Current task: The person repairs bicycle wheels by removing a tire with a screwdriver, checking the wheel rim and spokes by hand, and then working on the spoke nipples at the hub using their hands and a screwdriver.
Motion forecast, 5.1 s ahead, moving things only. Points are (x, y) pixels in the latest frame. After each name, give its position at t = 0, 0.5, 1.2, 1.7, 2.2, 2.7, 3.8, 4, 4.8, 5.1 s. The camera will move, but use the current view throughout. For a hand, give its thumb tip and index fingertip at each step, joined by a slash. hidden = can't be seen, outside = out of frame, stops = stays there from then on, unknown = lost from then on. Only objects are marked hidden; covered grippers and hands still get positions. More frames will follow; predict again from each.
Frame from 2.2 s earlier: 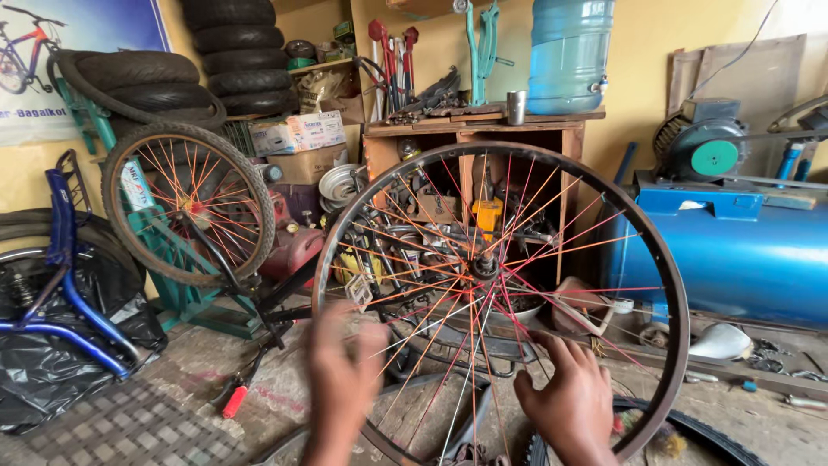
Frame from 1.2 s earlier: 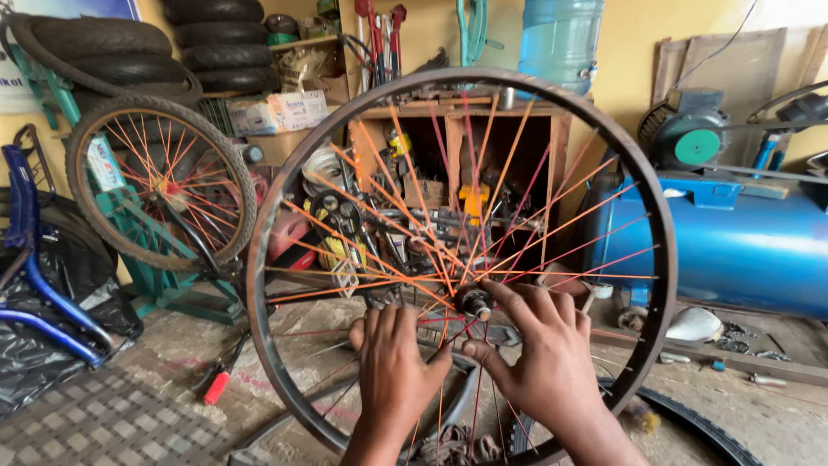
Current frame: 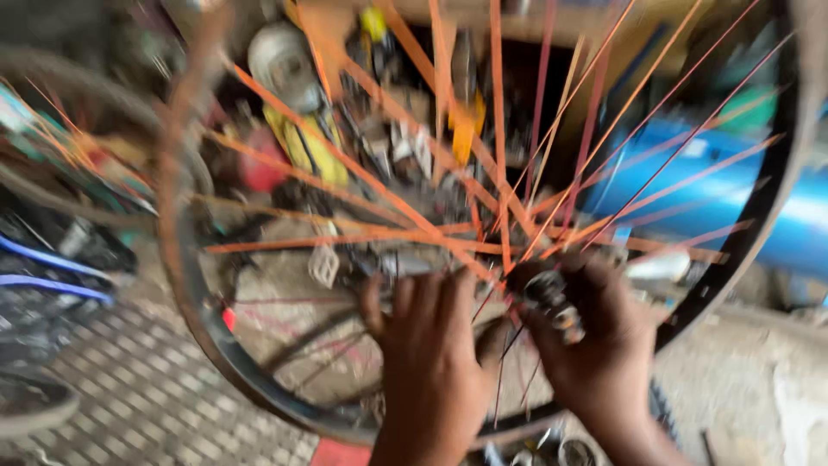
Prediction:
bicycle wheel rim with orange and red spokes: (517, 259) (497, 209) (483, 159) (474, 113) (459, 122) (468, 121) (442, 114) (449, 115) (444, 129) (433, 116)
loose silver spoke: hidden hidden hidden hidden hidden hidden hidden hidden (542, 100) (514, 110)
orange plastic packet of spokes: hidden outside outside outside outside outside (602, 5) outside outside outside
left hand: (502, 323)/(476, 267) (495, 269)/(462, 214) (487, 197)/(466, 168) (483, 133)/(464, 110) (494, 106)/(476, 85) (502, 95)/(485, 74) (496, 95)/(480, 73) (496, 97)/(480, 74) (453, 153)/(433, 129) (440, 143)/(419, 119)
right hand: (524, 313)/(564, 264) (509, 245)/(522, 202) (547, 122)/(535, 75) (700, 18)/(707, 12) (636, 7)/(640, 12) (597, 64)/(606, 51) (589, 41)/(592, 41) (609, 21)/(611, 17) (550, 64)/(542, 90) (485, 121)/(482, 135)

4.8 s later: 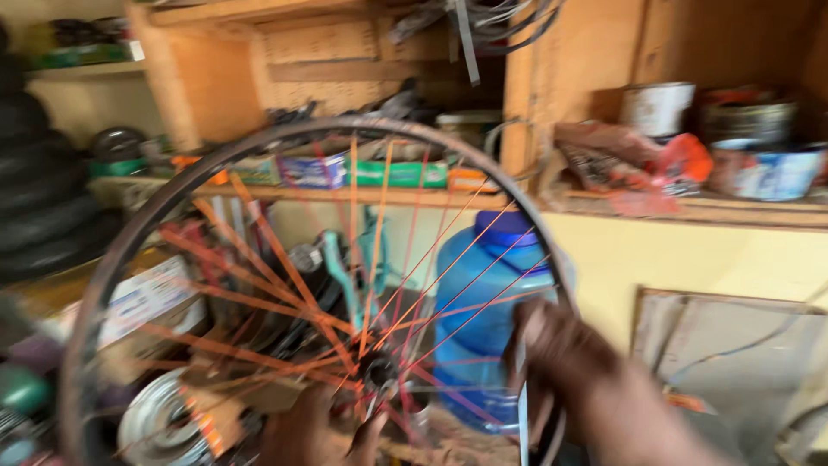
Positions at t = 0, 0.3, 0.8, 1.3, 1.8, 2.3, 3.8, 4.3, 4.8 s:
bicycle wheel rim with orange and red spokes: (369, 366) (342, 364) (304, 332) (290, 302) (255, 311) outside hidden hidden outside
loose silver spoke: (523, 395) (474, 384) (411, 371) (381, 352) (353, 384) outside hidden hidden hidden
left hand: (379, 416)/(349, 371) (351, 415)/(313, 381) (296, 384)/(273, 347) (285, 351)/(252, 315) (245, 370)/(217, 326) outside unknown
right hand: (538, 322)/(524, 363) (413, 435)/(412, 444) (376, 357)/(376, 346) (364, 341)/(364, 337) (340, 371)/(343, 359) outside unknown

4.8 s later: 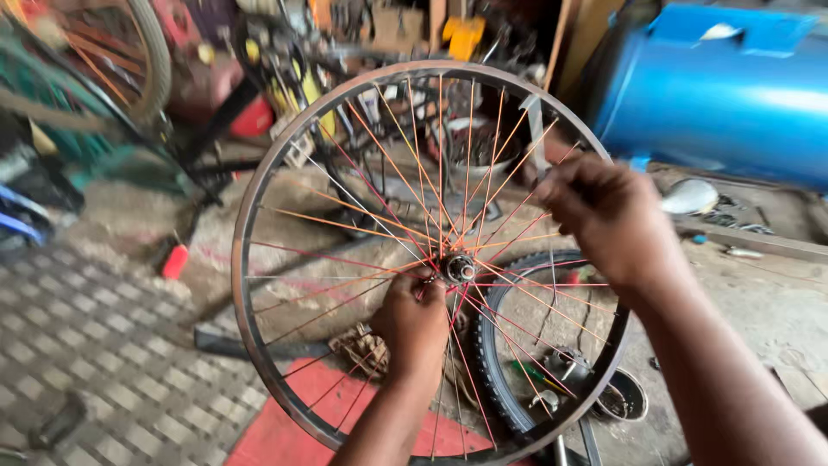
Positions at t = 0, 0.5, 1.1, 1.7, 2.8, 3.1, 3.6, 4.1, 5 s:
bicycle wheel rim with orange and red spokes: (453, 267) (447, 294) (401, 304) (410, 301) (391, 294) (390, 290) (390, 283) (378, 282) (373, 282)
loose silver spoke: (541, 162) hidden hidden (658, 214) (634, 275) (629, 287) (496, 281) (475, 279) (467, 279)
left hand: (434, 276)/(428, 272) (427, 299)/(417, 300) (391, 316)/(388, 312) (390, 311)/(386, 308) (373, 302)/(373, 309) (369, 302)/(368, 295) (364, 295)/(367, 285) (352, 295)/(358, 289) (348, 296)/(353, 291)
right hand: (535, 196)/(534, 197) (683, 199)/(688, 193) (608, 260)/(609, 245) (682, 212)/(751, 183) (661, 206)/(666, 195) (666, 272)/(661, 274) (532, 276)/(527, 281) (507, 275)/(504, 279) (499, 269)/(492, 274)

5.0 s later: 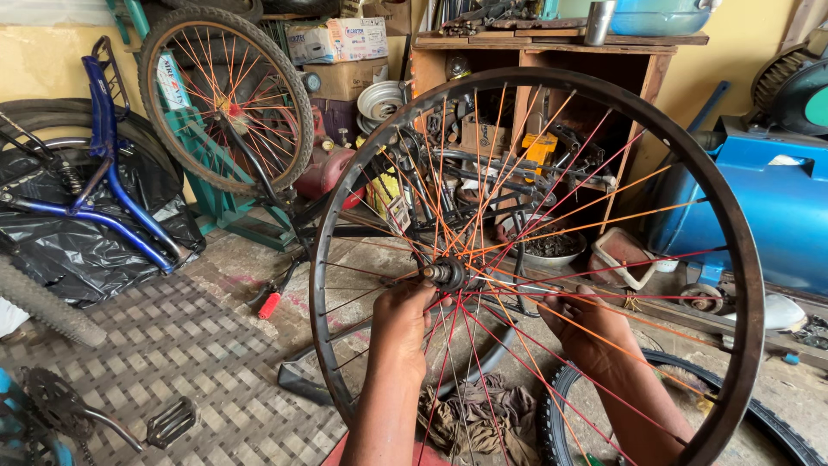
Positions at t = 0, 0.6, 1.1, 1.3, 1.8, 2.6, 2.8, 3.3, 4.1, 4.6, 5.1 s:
bicycle wheel rim with orange and red spokes: (458, 273) (458, 273) (464, 275) (469, 274) (472, 259) (486, 266) (487, 265) (496, 271) (470, 257) (499, 253) (500, 243)
loose silver spoke: (543, 294) (542, 293) (505, 290) (413, 261) (431, 318) hidden hidden hidden (525, 279) (513, 342) (501, 339)
left hand: (433, 283)/(437, 279) (432, 284)/(436, 281) (438, 290)/(445, 281) (441, 291)/(445, 284) (452, 277)/(452, 269) (476, 283)/(466, 279) (478, 283)/(467, 280) (488, 290)/(479, 286) (460, 276)/(450, 272) (483, 265)/(467, 259) (484, 250)/(468, 241)
right hand: (580, 288)/(572, 292) (568, 291)/(570, 294) (552, 302)/(550, 297) (529, 322)/(512, 295) (745, 241)/(742, 249) (582, 330)/(586, 326) (572, 338)/(555, 311) (590, 300)/(565, 290) (540, 325)/(542, 308) (523, 326)/(527, 312) (502, 335)/(531, 319)

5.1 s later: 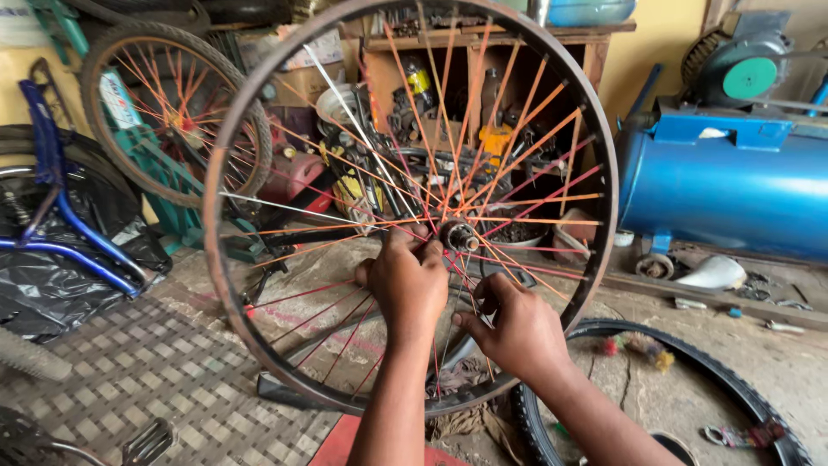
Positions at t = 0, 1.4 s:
loose silver spoke: (459, 324) (520, 247)
right hand: (460, 319)/(486, 302) (550, 274)/(544, 243)

